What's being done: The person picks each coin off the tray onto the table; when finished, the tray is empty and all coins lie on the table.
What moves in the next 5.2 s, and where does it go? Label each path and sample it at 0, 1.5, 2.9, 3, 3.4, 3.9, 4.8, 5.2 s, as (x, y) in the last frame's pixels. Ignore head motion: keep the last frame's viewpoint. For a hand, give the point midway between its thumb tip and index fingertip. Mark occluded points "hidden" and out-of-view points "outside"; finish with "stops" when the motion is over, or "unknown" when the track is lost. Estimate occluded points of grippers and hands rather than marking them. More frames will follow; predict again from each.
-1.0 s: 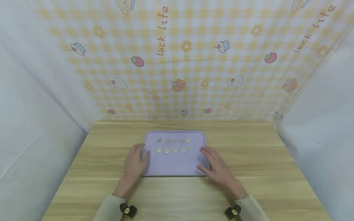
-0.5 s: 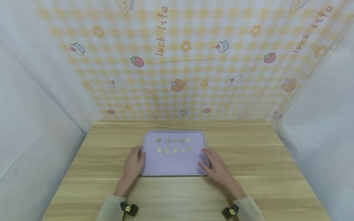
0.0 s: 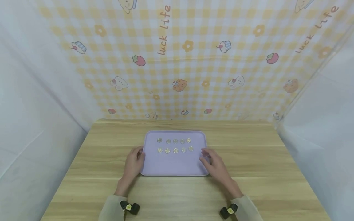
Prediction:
right hand: (199, 155) (194, 150) (189, 149) (189, 149) (190, 150) (190, 150) stops

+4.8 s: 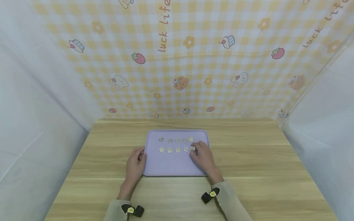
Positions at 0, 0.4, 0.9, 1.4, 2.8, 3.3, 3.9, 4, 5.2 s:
small gold coin: (192, 148) (193, 148) (193, 147) (193, 147) (205, 140) (208, 140) (213, 139) stops
right hand: (190, 149) (189, 148) (189, 150) (190, 148) (202, 140) (206, 140) (211, 139) stops

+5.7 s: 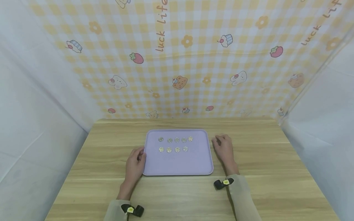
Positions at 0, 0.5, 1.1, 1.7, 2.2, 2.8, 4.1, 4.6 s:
right hand: (213, 139) (213, 139) (213, 139) (214, 138) (214, 137) (210, 137) (195, 138) (188, 138)

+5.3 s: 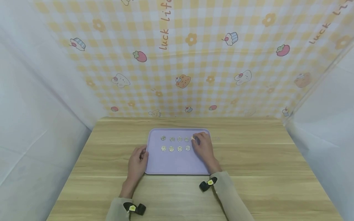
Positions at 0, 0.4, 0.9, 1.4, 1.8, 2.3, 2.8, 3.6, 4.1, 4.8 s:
small gold coin: (192, 139) (193, 138) (193, 139) (194, 139) (194, 140) (194, 139) (194, 139) (194, 138) (200, 135) (210, 132)
right hand: (191, 139) (191, 139) (192, 140) (191, 140) (191, 140) (190, 141) (190, 140) (191, 139) (196, 136) (207, 134)

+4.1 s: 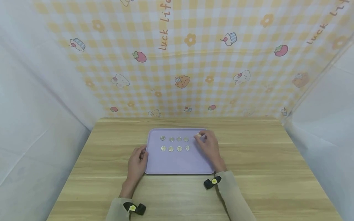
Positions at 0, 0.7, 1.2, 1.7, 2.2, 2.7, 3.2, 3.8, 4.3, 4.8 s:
small gold coin: (199, 135) (209, 132) (214, 133) (219, 134) (226, 136) stops
right hand: (196, 136) (207, 134) (212, 134) (216, 135) (224, 135) stops

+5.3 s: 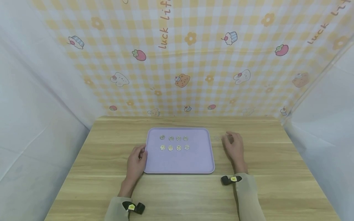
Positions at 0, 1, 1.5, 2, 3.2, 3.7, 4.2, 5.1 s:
right hand: (224, 135) (213, 135) (206, 136) (200, 138) (186, 145) (184, 147) stops

